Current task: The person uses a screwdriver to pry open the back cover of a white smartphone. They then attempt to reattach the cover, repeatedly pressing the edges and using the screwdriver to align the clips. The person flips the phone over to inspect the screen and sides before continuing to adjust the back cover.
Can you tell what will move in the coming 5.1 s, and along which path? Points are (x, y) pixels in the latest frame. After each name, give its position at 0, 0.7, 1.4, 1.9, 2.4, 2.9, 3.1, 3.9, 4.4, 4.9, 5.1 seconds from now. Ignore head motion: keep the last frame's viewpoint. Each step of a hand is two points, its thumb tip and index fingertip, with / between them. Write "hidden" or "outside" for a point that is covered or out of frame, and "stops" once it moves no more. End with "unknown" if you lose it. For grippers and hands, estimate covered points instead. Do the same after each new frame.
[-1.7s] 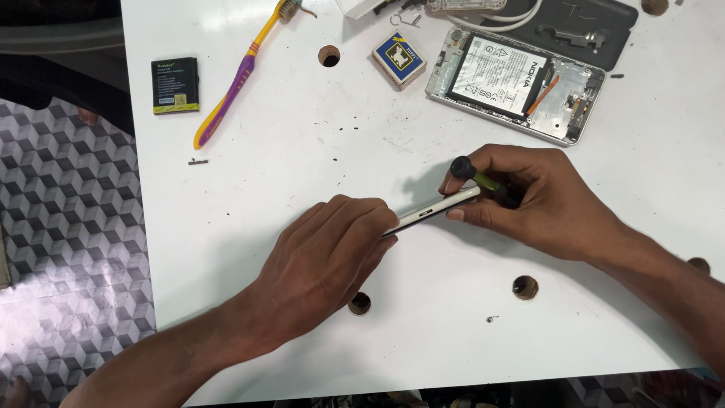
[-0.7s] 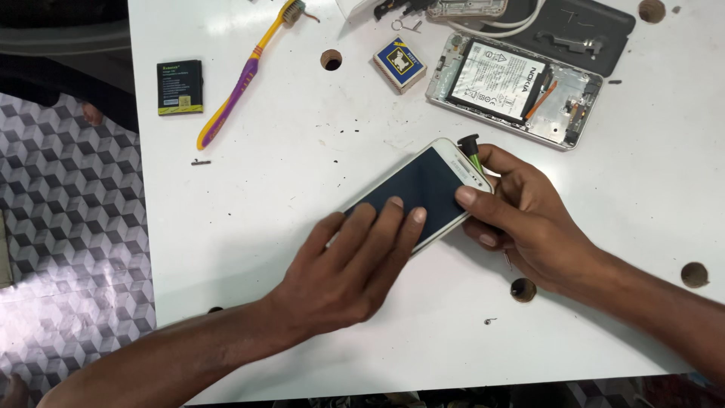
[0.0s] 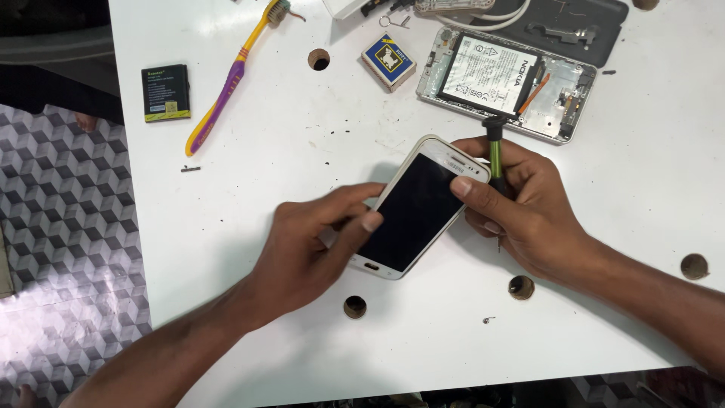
green and black screwdriver: (496, 170) (497, 173) (513, 194) (515, 208) (512, 206) (509, 193) (506, 169) (499, 160) (500, 162) (498, 167) (494, 167)
left hand: (375, 220)/(390, 187) (383, 242)/(391, 207) (389, 250)/(386, 218) (380, 240)/(391, 197) (385, 245)/(373, 242) (383, 238)/(379, 232) (379, 228)/(395, 191) (377, 250)/(383, 172) (376, 250)/(385, 175) (385, 251)/(390, 180) (381, 251)/(387, 182)
right hand: (461, 185)/(442, 162) (457, 191)/(445, 172) (465, 207)/(455, 171) (459, 210)/(463, 167) (465, 214)/(462, 172) (461, 200)/(453, 165) (464, 180)/(459, 150) (467, 162)/(448, 164) (466, 166)/(445, 153) (461, 175)/(443, 162) (461, 175)/(444, 161)

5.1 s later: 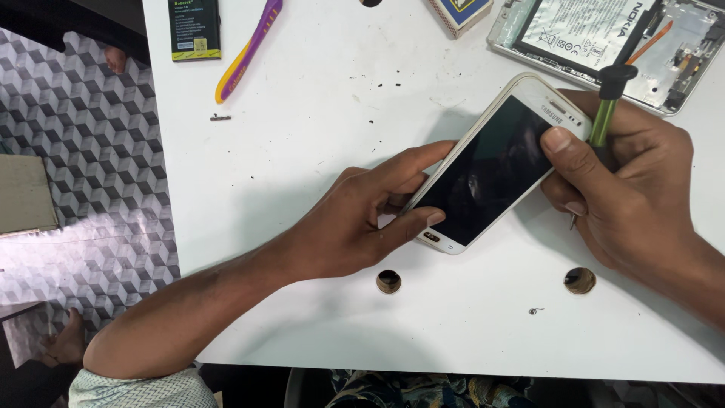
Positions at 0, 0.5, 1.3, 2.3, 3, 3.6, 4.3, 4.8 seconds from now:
white Samsung smartphone: (494, 167) (494, 166) (496, 166) (492, 168) (499, 171) (490, 162) (479, 151) (480, 151)
green and black screwdriver: (599, 133) (601, 131) (601, 131) (601, 133) (607, 140) (611, 181) (604, 163) (603, 162)
left hand: (438, 220)/(454, 141) (444, 220)/(462, 136) (440, 227)/(455, 145) (440, 228)/(461, 157) (440, 223)/(463, 158) (421, 179)/(442, 144) (422, 173)/(438, 143) (423, 172)/(440, 142)
right hand: (552, 139)/(528, 120) (551, 134)/(528, 121) (557, 133)/(529, 108) (556, 139)/(528, 113) (558, 150)/(536, 123) (537, 189)/(546, 131) (555, 177)/(535, 116) (553, 176)/(533, 115)

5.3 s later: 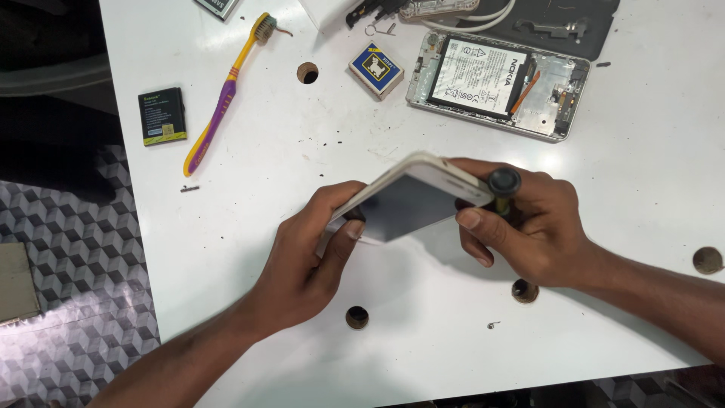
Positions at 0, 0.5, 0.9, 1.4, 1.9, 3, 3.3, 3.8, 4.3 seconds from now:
white Samsung smartphone: (408, 201) (405, 224) (409, 218) (415, 215) (390, 212) (410, 236) (395, 304) (388, 304) (401, 235)
green and black screwdriver: (504, 201) (506, 230) (510, 209) (509, 205) (468, 184) (472, 222) (433, 263) (433, 251) (448, 170)
left hand: (356, 223)/(368, 196) (348, 228)/(372, 204) (353, 236)/(379, 201) (369, 248)/(384, 198) (352, 230)/(364, 170) (398, 303)/(387, 211) (406, 333)/(403, 288) (399, 326)/(377, 248) (389, 307)/(366, 186)
right hand: (467, 218)/(444, 169) (474, 236)/(444, 202) (459, 234)/(450, 199) (462, 211)/(451, 178) (438, 223)/(429, 204) (425, 300)/(421, 180) (433, 360)/(379, 249) (427, 360)/(377, 244) (429, 270)/(408, 174)

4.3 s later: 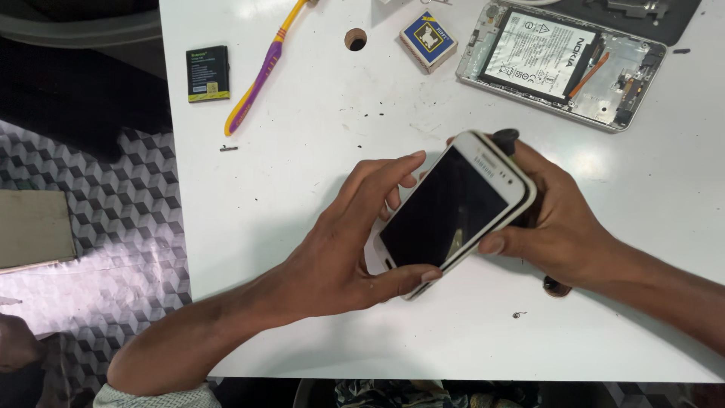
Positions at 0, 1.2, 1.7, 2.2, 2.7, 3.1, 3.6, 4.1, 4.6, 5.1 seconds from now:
white Samsung smartphone: (451, 213) (462, 194) (461, 192) (463, 184) (467, 183) (461, 181) (467, 202) (454, 259) (434, 272) (481, 208)
green and black screwdriver: (510, 150) (528, 131) (531, 129) (525, 120) (524, 123) (531, 125) (549, 169) (552, 332) (536, 343) (588, 190)
left hand: (432, 285)/(422, 159) (412, 267)/(424, 166) (416, 257)/(426, 158) (402, 248)/(420, 161) (397, 241)/(425, 162) (411, 249)/(418, 157) (415, 250)/(419, 160) (392, 224)/(387, 244) (399, 235)/(374, 256) (427, 241)/(414, 174)
right hand: (477, 252)/(461, 151) (494, 226)/(478, 126) (494, 225)/(482, 128) (471, 221)/(483, 115) (467, 224)/(480, 113) (483, 228)/(483, 116) (484, 255)/(493, 151) (477, 323)/(508, 280) (489, 335)/(497, 322) (485, 257)/(511, 147)

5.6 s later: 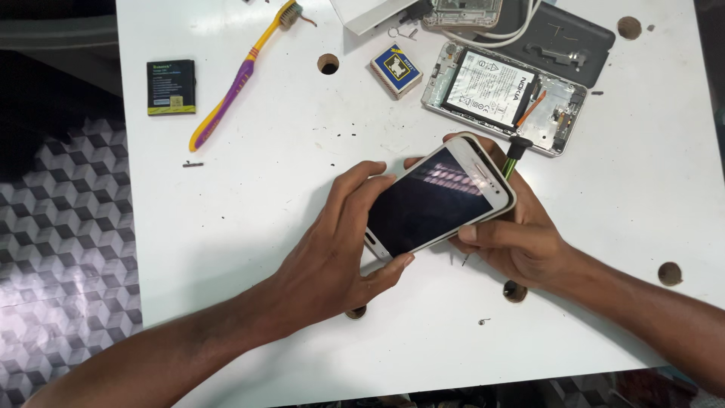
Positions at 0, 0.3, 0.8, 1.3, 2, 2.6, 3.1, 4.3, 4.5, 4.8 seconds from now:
white Samsung smartphone: (433, 201) (415, 195) (417, 200) (430, 207) (432, 210) (430, 212) (415, 204) (430, 226) (423, 229) (407, 208)
green and black screwdriver: (507, 170) (496, 173) (487, 168) (482, 139) (487, 137) (484, 141) (479, 159) (498, 175) (488, 186) (470, 198)
left hand: (404, 267)/(388, 178) (399, 252)/(376, 176) (382, 247)/(409, 203) (410, 298)/(416, 219) (420, 306)/(360, 172) (418, 309)/(360, 169) (414, 304)/(365, 161) (393, 256)/(397, 202) (389, 252)/(393, 204) (374, 225)/(374, 182)
right hand: (468, 240)/(447, 144) (454, 202)/(454, 135) (459, 192)/(455, 134) (473, 197)/(458, 175) (482, 200)/(463, 159) (477, 198)/(459, 171) (474, 175)/(448, 144) (471, 191)/(451, 163) (462, 212)/(440, 166) (445, 230)/(425, 190)

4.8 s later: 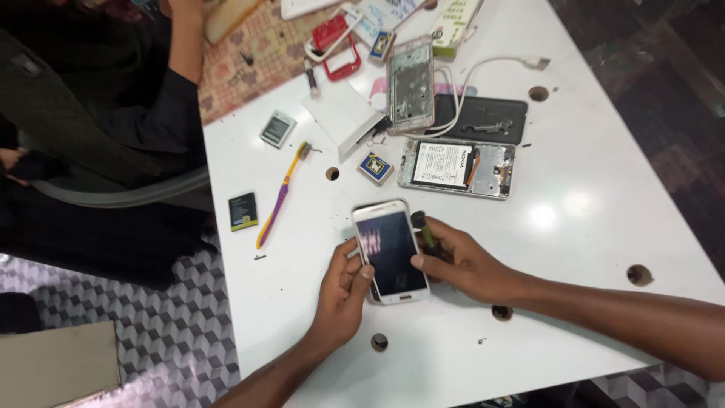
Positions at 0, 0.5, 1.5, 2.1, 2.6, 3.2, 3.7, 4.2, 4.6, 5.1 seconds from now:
white Samsung smartphone: (390, 252) (391, 225) (385, 238) (382, 233) (382, 234) (391, 235) (393, 238) (394, 235) (394, 237) (398, 250)
green and black screwdriver: (428, 238) (429, 220) (418, 252) (412, 256) (414, 265) (413, 263) (414, 268) (406, 270) (403, 275) (409, 278)
left hand: (369, 266)/(367, 237) (394, 293)/(356, 220) (376, 302)/(357, 236) (355, 288)/(341, 230) (345, 273)/(338, 233) (353, 284)/(354, 241) (358, 293)/(357, 249) (367, 292)/(369, 256) (365, 293)/(367, 258) (365, 290)/(370, 262)
right hand: (413, 261)/(400, 237) (407, 233)/(398, 206) (401, 263)/(404, 228) (400, 281)/(396, 225) (400, 287)/(399, 229) (400, 283)/(398, 228) (401, 288)/(398, 244) (391, 281)/(393, 245) (389, 283)/(392, 252) (397, 290)/(397, 265)

